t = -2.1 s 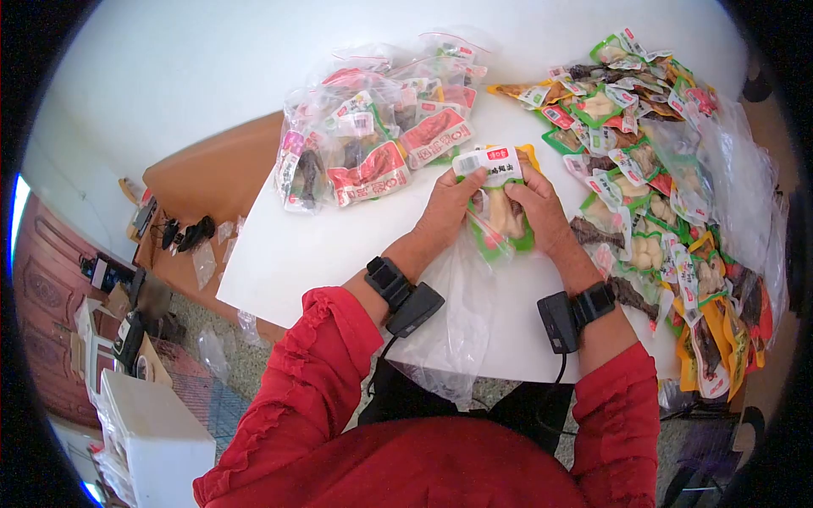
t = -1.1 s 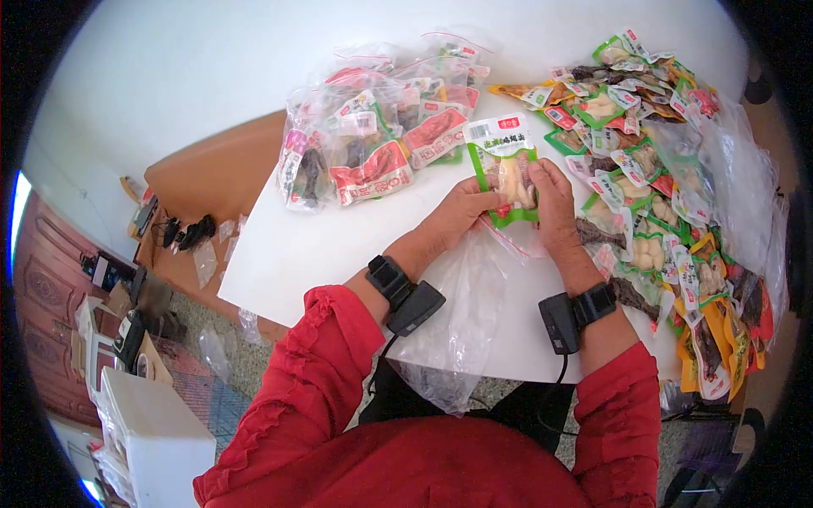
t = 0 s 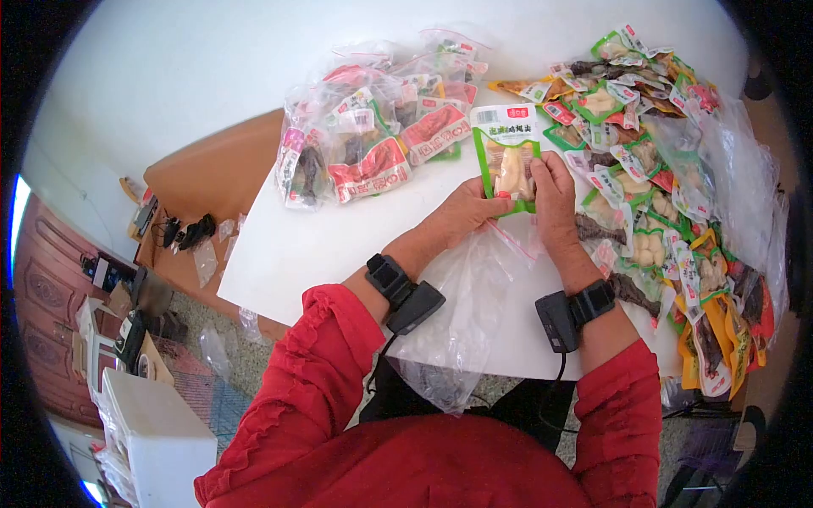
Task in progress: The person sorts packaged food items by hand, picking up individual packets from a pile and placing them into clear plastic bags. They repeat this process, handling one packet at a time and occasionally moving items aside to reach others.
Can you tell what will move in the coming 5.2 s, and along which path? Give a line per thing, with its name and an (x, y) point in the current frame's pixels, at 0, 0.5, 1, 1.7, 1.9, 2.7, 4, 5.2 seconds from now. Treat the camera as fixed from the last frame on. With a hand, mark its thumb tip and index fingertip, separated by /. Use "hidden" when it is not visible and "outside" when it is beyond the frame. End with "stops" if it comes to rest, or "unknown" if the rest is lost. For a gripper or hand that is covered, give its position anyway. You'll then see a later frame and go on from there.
green-edged packet of pale chicken: (508, 161) (509, 164) (497, 184) (503, 199) (505, 199) (509, 215) (488, 158) (514, 195)
left hand: (515, 198)/(513, 193) (505, 211)/(511, 198) (482, 163)/(489, 181) (471, 155)/(496, 185) (474, 154)/(495, 188) (503, 179)/(505, 200) (472, 154)/(495, 175) (489, 171)/(496, 184)
right hand: (535, 161)/(532, 170) (533, 166)/(531, 174) (524, 177)/(520, 171) (523, 166)/(513, 162) (523, 166)/(517, 170) (518, 163)/(511, 161) (493, 186)/(498, 160) (531, 160)/(530, 164)

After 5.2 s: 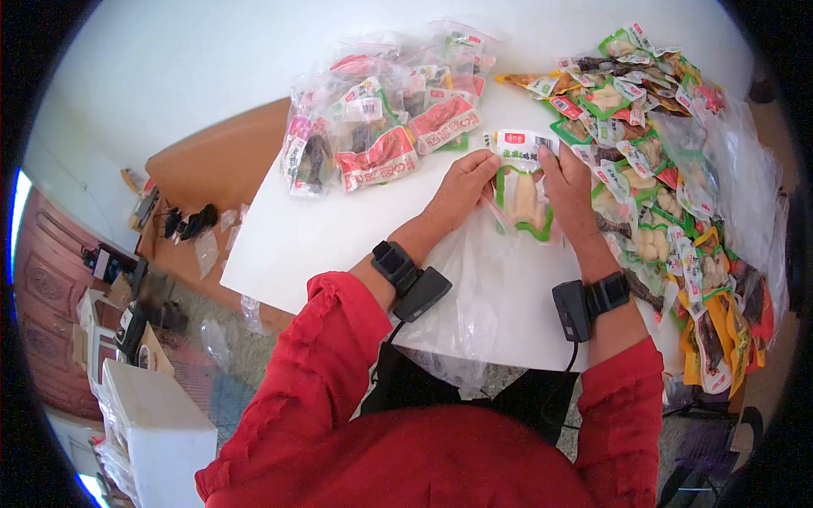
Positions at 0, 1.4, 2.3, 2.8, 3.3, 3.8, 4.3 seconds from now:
green-edged packet of pale chicken: (523, 185) (490, 248) (488, 272) stops
yellow-edged packet of brown chicken: (526, 142) (526, 142) (536, 151) (519, 157) (534, 150) (512, 178) (510, 195)
clear zip plastic bag: (470, 295) (490, 312) (496, 288) stops
left hand: (498, 161)/(505, 175) (509, 182)/(501, 176) (526, 172)/(511, 150) (492, 154)/(501, 146) (505, 151)/(518, 132) (494, 145)/(513, 157) (505, 165)/(501, 146)
right hand: (540, 152)/(538, 156) (516, 190)/(498, 167) (553, 162)/(553, 144) (543, 165)/(547, 146) (562, 143)/(550, 128) (532, 168)/(522, 148) (523, 161)/(515, 154)

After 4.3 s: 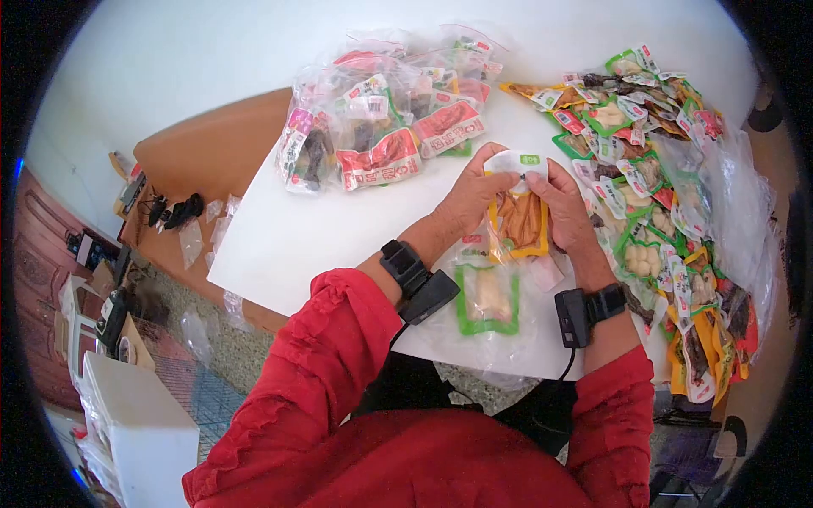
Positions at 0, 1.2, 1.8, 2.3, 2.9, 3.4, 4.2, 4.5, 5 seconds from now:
left hand: (514, 177)/(510, 157) (503, 176)/(513, 177) (513, 181)/(517, 173) (505, 183)/(517, 177) (496, 154)/(520, 173) (491, 150)/(520, 170) (511, 187)/(516, 176) (511, 186)/(516, 179) (504, 168)/(512, 183)

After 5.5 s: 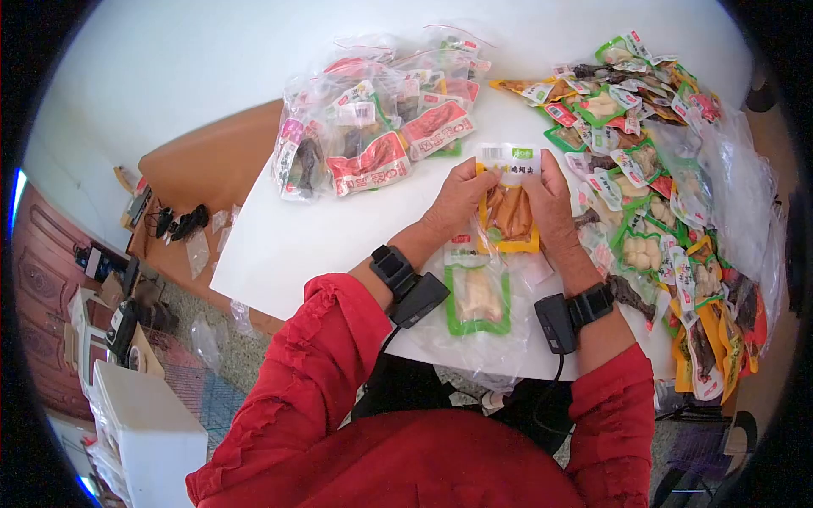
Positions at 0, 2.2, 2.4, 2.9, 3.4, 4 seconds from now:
yellow-edged packet of brown chicken: (508, 199) (505, 194) (505, 194) (506, 193) (517, 179) (506, 190)
left hand: (497, 173)/(503, 172) (485, 160)/(496, 167) (486, 159)/(496, 168) (488, 164)/(497, 167) (503, 174)/(513, 173) (497, 167)/(515, 192)
right hand: (527, 176)/(524, 162) (531, 169)/(526, 168) (530, 170)/(527, 169) (530, 169)/(529, 171) (553, 156)/(543, 151) (529, 165)/(517, 140)

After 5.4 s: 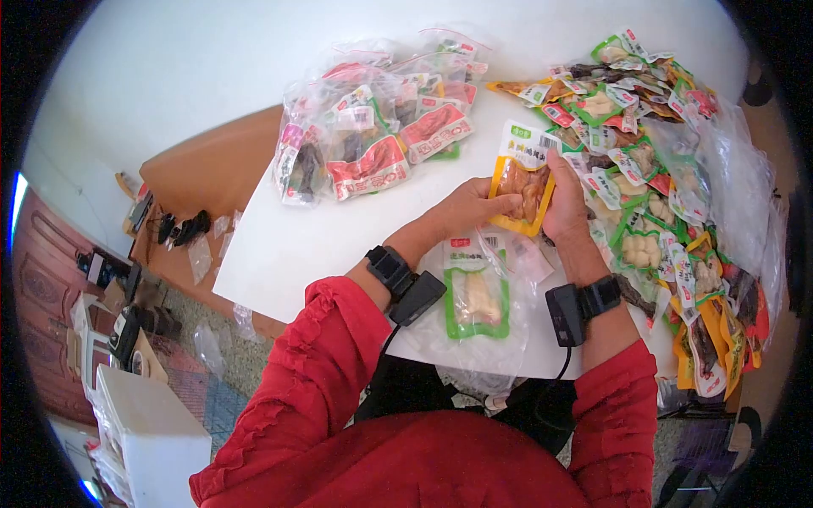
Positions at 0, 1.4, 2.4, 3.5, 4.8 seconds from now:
yellow-edged packet of brown chicken: (523, 179) (507, 198) (506, 197) (513, 192) (511, 193)
left hand: (517, 199)/(520, 197) (492, 169)/(502, 169) (474, 150)/(492, 159) (494, 169)/(505, 174) (495, 172)/(507, 169)
right hand: (555, 148)/(536, 149) (530, 158)/(522, 164) (530, 159)/(524, 164) (539, 157)/(533, 159) (538, 156)/(532, 161)

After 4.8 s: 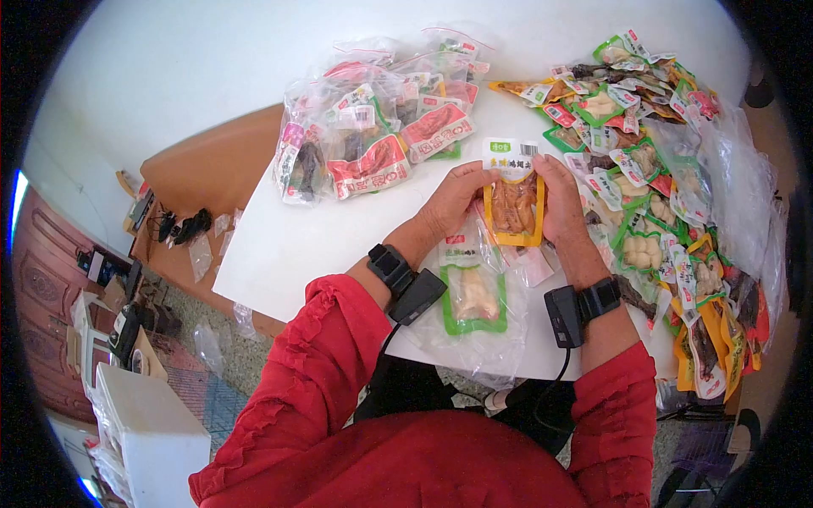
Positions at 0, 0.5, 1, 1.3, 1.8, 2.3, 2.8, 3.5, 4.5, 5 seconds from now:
yellow-edged packet of brown chicken: (512, 193) (515, 192) (522, 181) (512, 166) (520, 164) (508, 150) (516, 146) (532, 149) (522, 152) (522, 151)
left hand: (497, 172)/(508, 169) (495, 170)/(509, 172) (501, 181)/(511, 181) (492, 167)/(503, 164) (508, 185)/(516, 180) (493, 166)/(503, 161) (509, 182)/(506, 155) (497, 171)/(497, 167) stops
right hand: (540, 156)/(534, 161) (542, 157)/(534, 161) (553, 152)/(544, 155) (538, 156)/(530, 161) (546, 155)/(536, 156) (539, 157)/(534, 154) (521, 168)/(529, 154) (549, 153)/(531, 150) (542, 159)/(529, 154) unknown

